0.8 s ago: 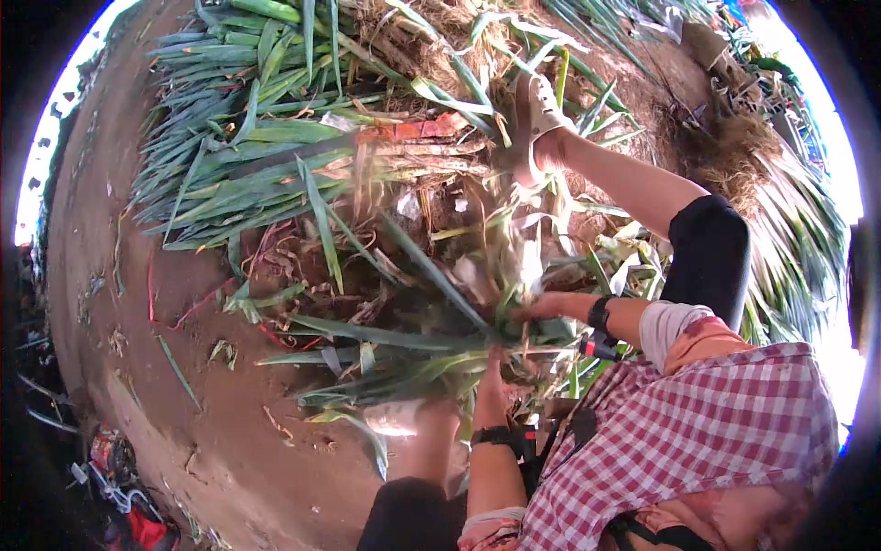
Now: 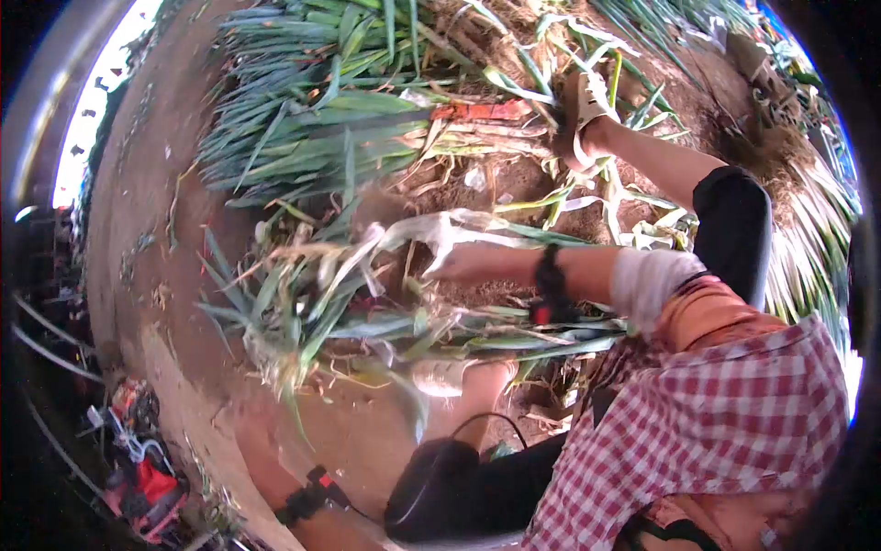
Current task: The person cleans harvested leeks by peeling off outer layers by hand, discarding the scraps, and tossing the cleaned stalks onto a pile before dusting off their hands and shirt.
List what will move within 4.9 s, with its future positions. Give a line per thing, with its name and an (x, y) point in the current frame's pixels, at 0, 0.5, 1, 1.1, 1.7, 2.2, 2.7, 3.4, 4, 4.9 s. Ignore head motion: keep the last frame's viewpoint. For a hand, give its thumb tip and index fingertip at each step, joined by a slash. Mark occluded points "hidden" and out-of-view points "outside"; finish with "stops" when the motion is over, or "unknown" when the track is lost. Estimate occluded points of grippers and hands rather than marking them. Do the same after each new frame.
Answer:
small wooden stool: (553, 399) (553, 399) (553, 399) (553, 399) (546, 367) (540, 341) hidden hidden hidden hidden
left hand: (265, 409)/(259, 392) outside (433, 514)/(419, 498) (480, 459)/(467, 441) (491, 239)/(467, 209) (455, 219)/(454, 223) (448, 263)/(446, 247) (469, 218)/(461, 215) (331, 391)/(324, 373) (590, 338)/(580, 341)

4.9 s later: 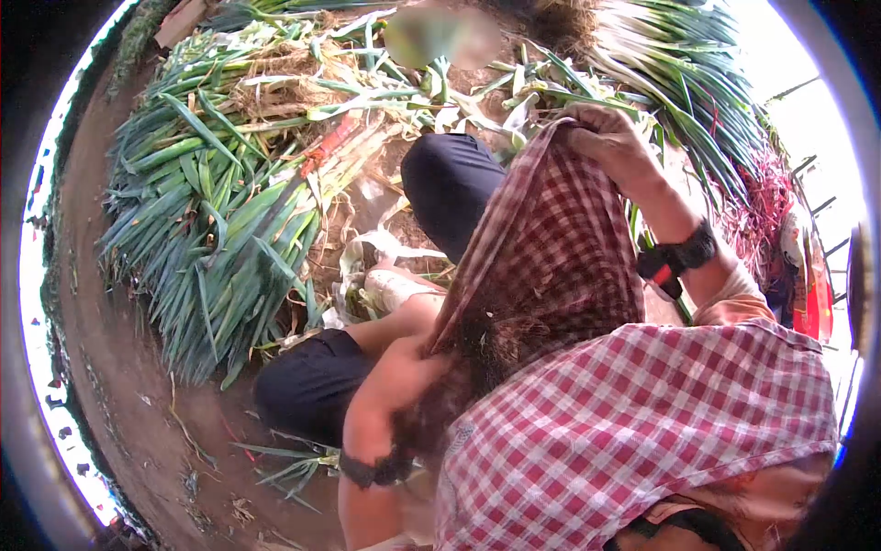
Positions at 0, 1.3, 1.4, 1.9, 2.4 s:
left hand: (449, 345)/(455, 344) (450, 356)/(369, 289) (463, 346)/(394, 289) (421, 308)/(363, 263) (273, 320)/(294, 257)
right hand: (563, 138)/(554, 139) (381, 332)/(360, 330) (382, 329)/(360, 327) (388, 324)/(378, 335) (393, 354)/(375, 343)

